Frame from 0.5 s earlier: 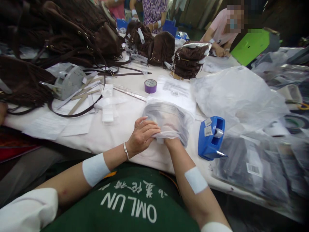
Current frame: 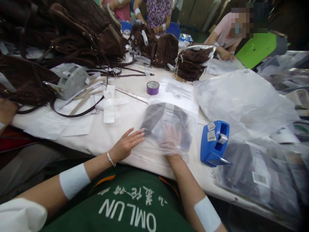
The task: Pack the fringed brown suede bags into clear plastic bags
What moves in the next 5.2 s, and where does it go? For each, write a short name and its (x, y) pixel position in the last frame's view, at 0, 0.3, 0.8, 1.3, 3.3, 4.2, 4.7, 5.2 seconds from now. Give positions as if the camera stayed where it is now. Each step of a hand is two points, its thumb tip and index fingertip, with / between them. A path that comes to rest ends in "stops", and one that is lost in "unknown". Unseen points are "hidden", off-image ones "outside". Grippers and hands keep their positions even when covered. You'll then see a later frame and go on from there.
fringed brown suede bag: (167, 124) (164, 126) (164, 126) (162, 130) (159, 132) stops
clear plastic bag: (167, 129) (164, 131) (164, 133) (163, 134) (159, 135) stops
left hand: (131, 142)/(146, 140) (129, 148)/(143, 147) (134, 157)/(142, 149) (135, 138)/(135, 138) (157, 140)/(149, 140) (156, 141)/(149, 141) (141, 131)/(137, 135) (141, 131)/(137, 132)
right hand: (161, 138)/(164, 127) (165, 169)/(165, 156) (178, 171)/(175, 154) (181, 161)/(178, 158) unknown

